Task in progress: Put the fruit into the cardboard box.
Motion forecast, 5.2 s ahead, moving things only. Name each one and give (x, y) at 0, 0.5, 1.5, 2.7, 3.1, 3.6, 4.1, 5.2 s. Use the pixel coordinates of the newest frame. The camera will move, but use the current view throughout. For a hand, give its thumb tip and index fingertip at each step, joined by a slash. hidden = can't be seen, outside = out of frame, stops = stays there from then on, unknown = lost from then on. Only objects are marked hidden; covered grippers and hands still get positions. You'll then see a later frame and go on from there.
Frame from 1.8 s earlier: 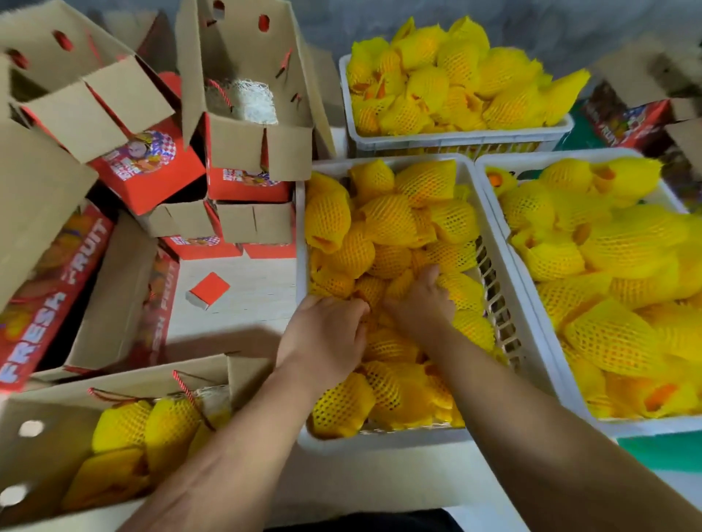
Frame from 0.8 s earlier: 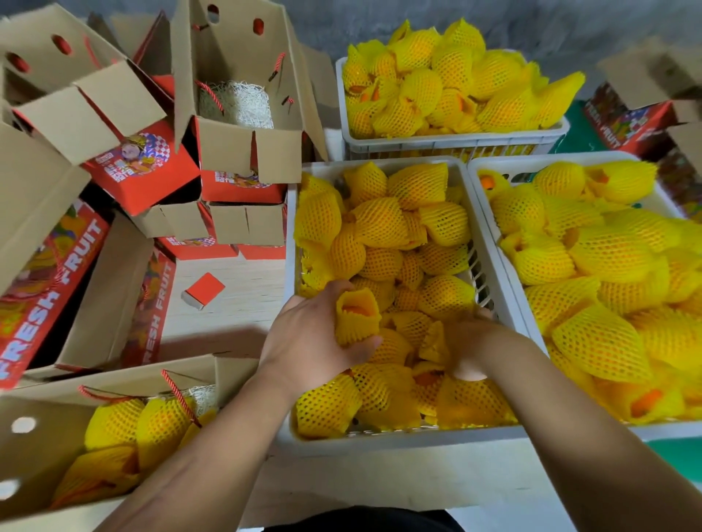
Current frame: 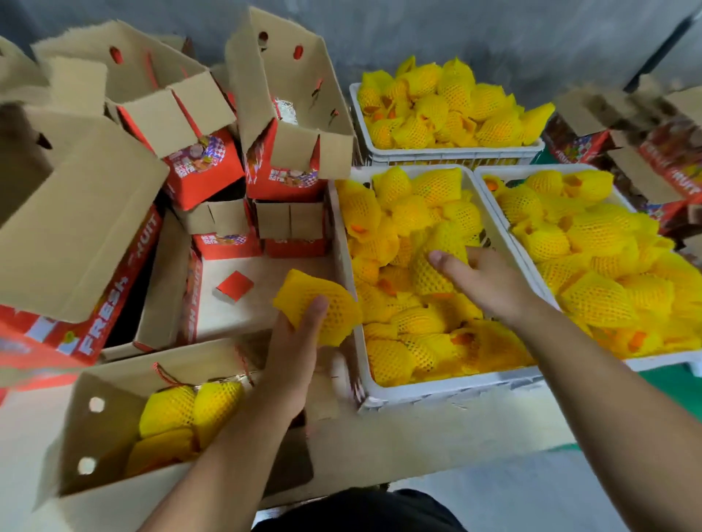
fruit in yellow foam net: (318, 307) (146, 352) (126, 405) (186, 404) (224, 435) (221, 455) hidden (260, 433)
fruit in yellow foam net: (441, 258) (264, 307) (245, 335) (242, 401) (257, 416) (259, 445) hidden hidden
left hand: (328, 292)/(318, 292) (158, 329)/(218, 320) (148, 401)/(190, 355) (204, 427)/(201, 391) (209, 447)/(234, 412) (224, 444)/(220, 438) (250, 409)/(250, 410) (425, 300)/(424, 299)
right hand: (433, 247)/(430, 270) (207, 344)/(252, 298) (208, 352)/(237, 340) (235, 425)/(257, 387) (255, 429)/(265, 412) (262, 435)/(271, 431) (247, 412)/(247, 404) (500, 336)/(498, 313)

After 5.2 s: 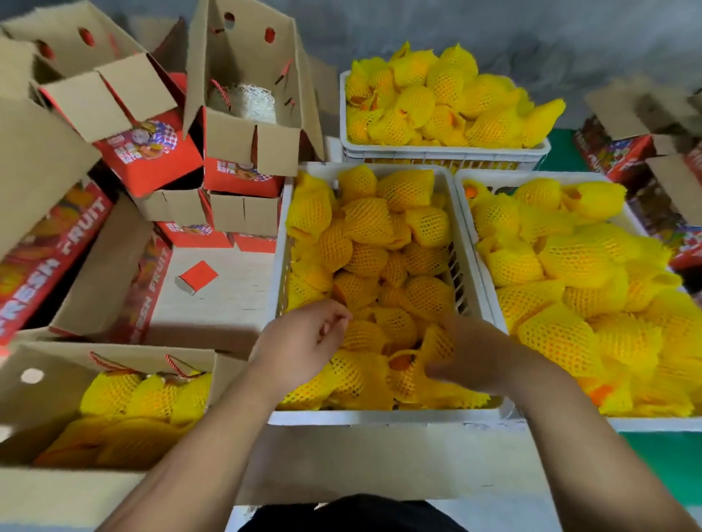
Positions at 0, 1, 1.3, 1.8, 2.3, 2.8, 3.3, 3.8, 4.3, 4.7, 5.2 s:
fruit in yellow foam net: (437, 356) (388, 345) (390, 324) (309, 314) (153, 321) outside (84, 403) (68, 405) (51, 406) stops
fruit in yellow foam net: (369, 220) (369, 220) (369, 220) (361, 222) (294, 237) (83, 372) (118, 415) (122, 390) (116, 403) stops
left hand: (344, 318)/(348, 316) (377, 294)/(376, 302) (390, 297)/(381, 290) (317, 293)/(319, 296) (140, 311)/(169, 296) outside/(18, 340) (83, 409)/(88, 376) (62, 398)/(65, 363) (141, 382)/(155, 381) (331, 325)/(339, 319) (326, 314)/(335, 311)
right hand: (425, 369)/(434, 341) (383, 332)/(368, 309) (397, 280)/(380, 282) (366, 251)/(365, 200) (268, 267)/(306, 215) (63, 369)/(85, 350) (107, 399)/(126, 379) (82, 398)/(156, 360) (166, 385)/(143, 369) (355, 332)/(348, 307) (333, 265)/(320, 203)

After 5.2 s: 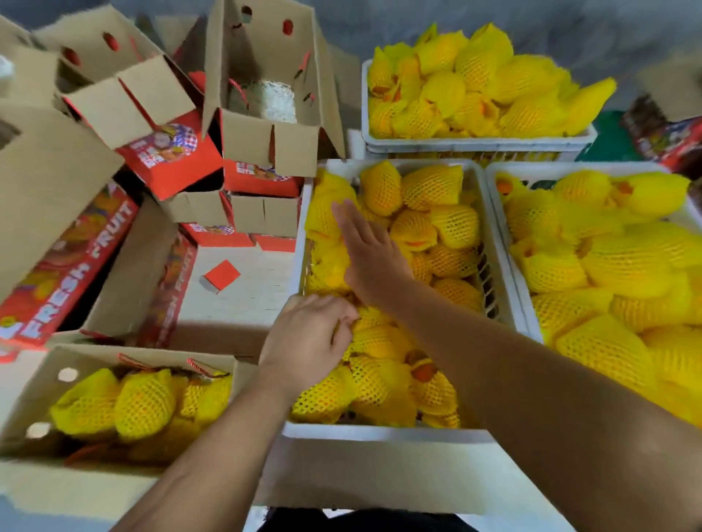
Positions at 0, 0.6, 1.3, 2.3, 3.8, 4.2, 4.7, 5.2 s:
fruit in yellow foam net: (327, 215) (332, 221) (323, 277) (59, 370) hidden hidden (73, 424) (91, 404)
fruit in yellow foam net: hidden hidden (351, 252) (161, 382) (60, 426) (62, 430) (85, 420) (131, 382)
left hand: (346, 321)/(355, 318) (352, 311)/(318, 253) (352, 304)/(303, 257) (63, 399)/(75, 350) (66, 388)/(88, 381) (73, 381)/(82, 371) (81, 389)/(99, 374) (85, 377)/(89, 371)
right hand: (354, 269)/(340, 204) (327, 244)/(345, 196) (341, 277)/(363, 237) (122, 408)/(165, 373) (41, 454)/(60, 404) (55, 449)/(59, 404) (58, 444)/(99, 394) (101, 392)/(136, 370)

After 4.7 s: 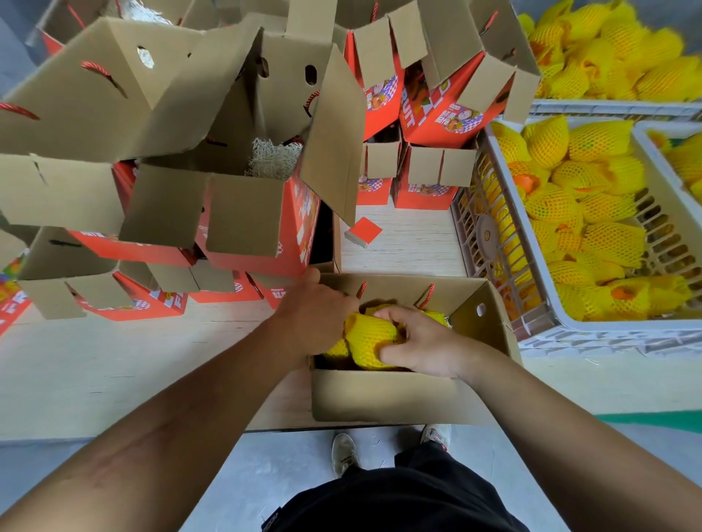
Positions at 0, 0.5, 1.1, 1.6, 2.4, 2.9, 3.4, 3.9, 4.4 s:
fruit in yellow foam net: (335, 349) (348, 331) (344, 305) hidden hidden hidden hidden (350, 340) (364, 340)
fruit in yellow foam net: (371, 338) (418, 300) (441, 303) (417, 348) (428, 336) (426, 349) hidden hidden hidden
left hand: (339, 317)/(345, 305) (343, 306)/(336, 302) (352, 322)/(353, 318) (373, 343)/(369, 338) (368, 350)/(381, 355) (372, 339)/(380, 337) (367, 336)/(362, 353) (334, 332)/(335, 320) (362, 343)/(368, 306)
right hand: (376, 353)/(366, 318) (424, 301)/(404, 293) (436, 306)/(436, 292) (409, 335)/(403, 337) (427, 361)/(423, 323) (424, 358)/(420, 328) (407, 339)/(413, 324) (413, 342)/(394, 300) (404, 336)/(394, 296)

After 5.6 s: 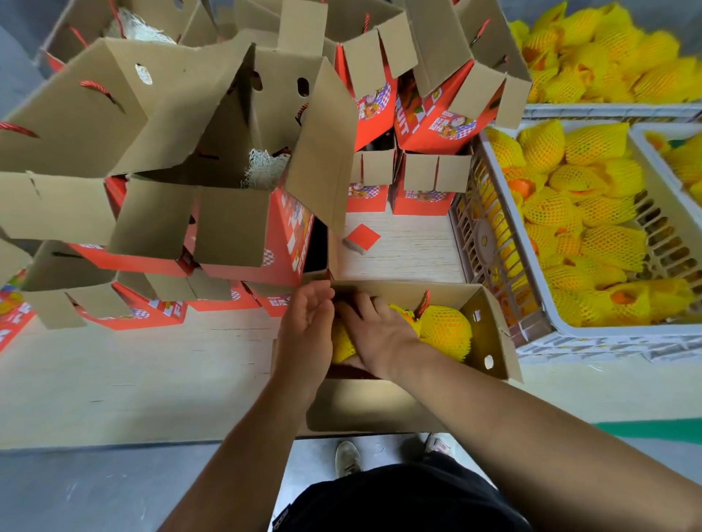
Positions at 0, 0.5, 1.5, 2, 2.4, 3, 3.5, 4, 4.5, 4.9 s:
fruit in yellow foam net: hidden hidden (592, 313) (563, 269) (347, 328) (339, 360) (341, 340) (351, 344) (358, 357) (363, 351)
fruit in yellow foam net: hidden hidden (647, 271) (607, 249) (457, 280) (438, 295) (381, 357) (421, 360) (436, 367) hidden
left hand: (327, 296)/(334, 286) (459, 275)/(467, 272) (606, 314)/(589, 263) (585, 231)/(557, 235) (359, 300)/(365, 293) (377, 346)/(348, 333) (362, 308)/(353, 311) (374, 327)/(368, 309) (397, 342)/(375, 344) (388, 323)/(374, 333)
right hand: (343, 354)/(337, 295) (472, 293)/(463, 279) (639, 290)/(649, 261) (597, 263)/(595, 230) (445, 282)/(457, 260) (420, 314)/(449, 277) (383, 364)/(373, 336) (442, 361)/(406, 339) (411, 345)/(440, 350) (400, 371)/(402, 352)

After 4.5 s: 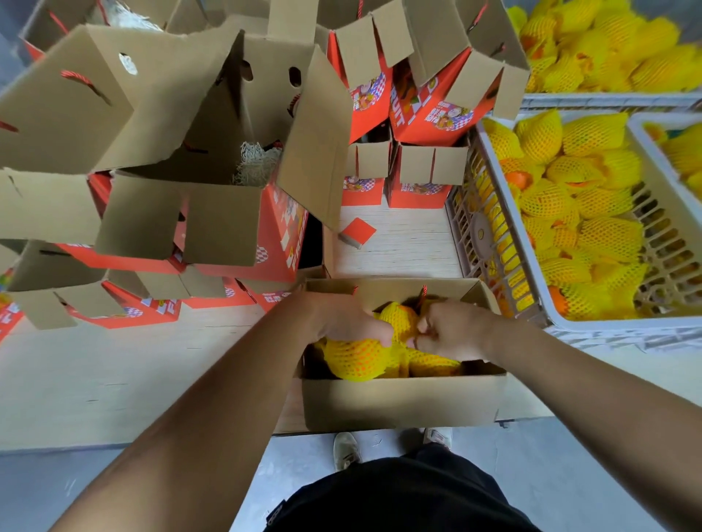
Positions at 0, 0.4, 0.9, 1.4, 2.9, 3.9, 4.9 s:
fruit in yellow foam net: (355, 354) (360, 348) (350, 341) (345, 327) (340, 345) (331, 329) (352, 349)
left hand: (394, 339)/(372, 341) (385, 319)/(371, 329) (370, 310)/(361, 315) (359, 285)/(354, 301) (315, 311)/(322, 299) (344, 361)/(318, 298) (362, 359)/(319, 331)
right hand: (408, 341)/(437, 346) (397, 367)/(400, 347) (390, 369)/(407, 342) (357, 363)/(370, 333) (350, 376)/(335, 320) (311, 348)/(322, 318) (379, 373)/(373, 334)

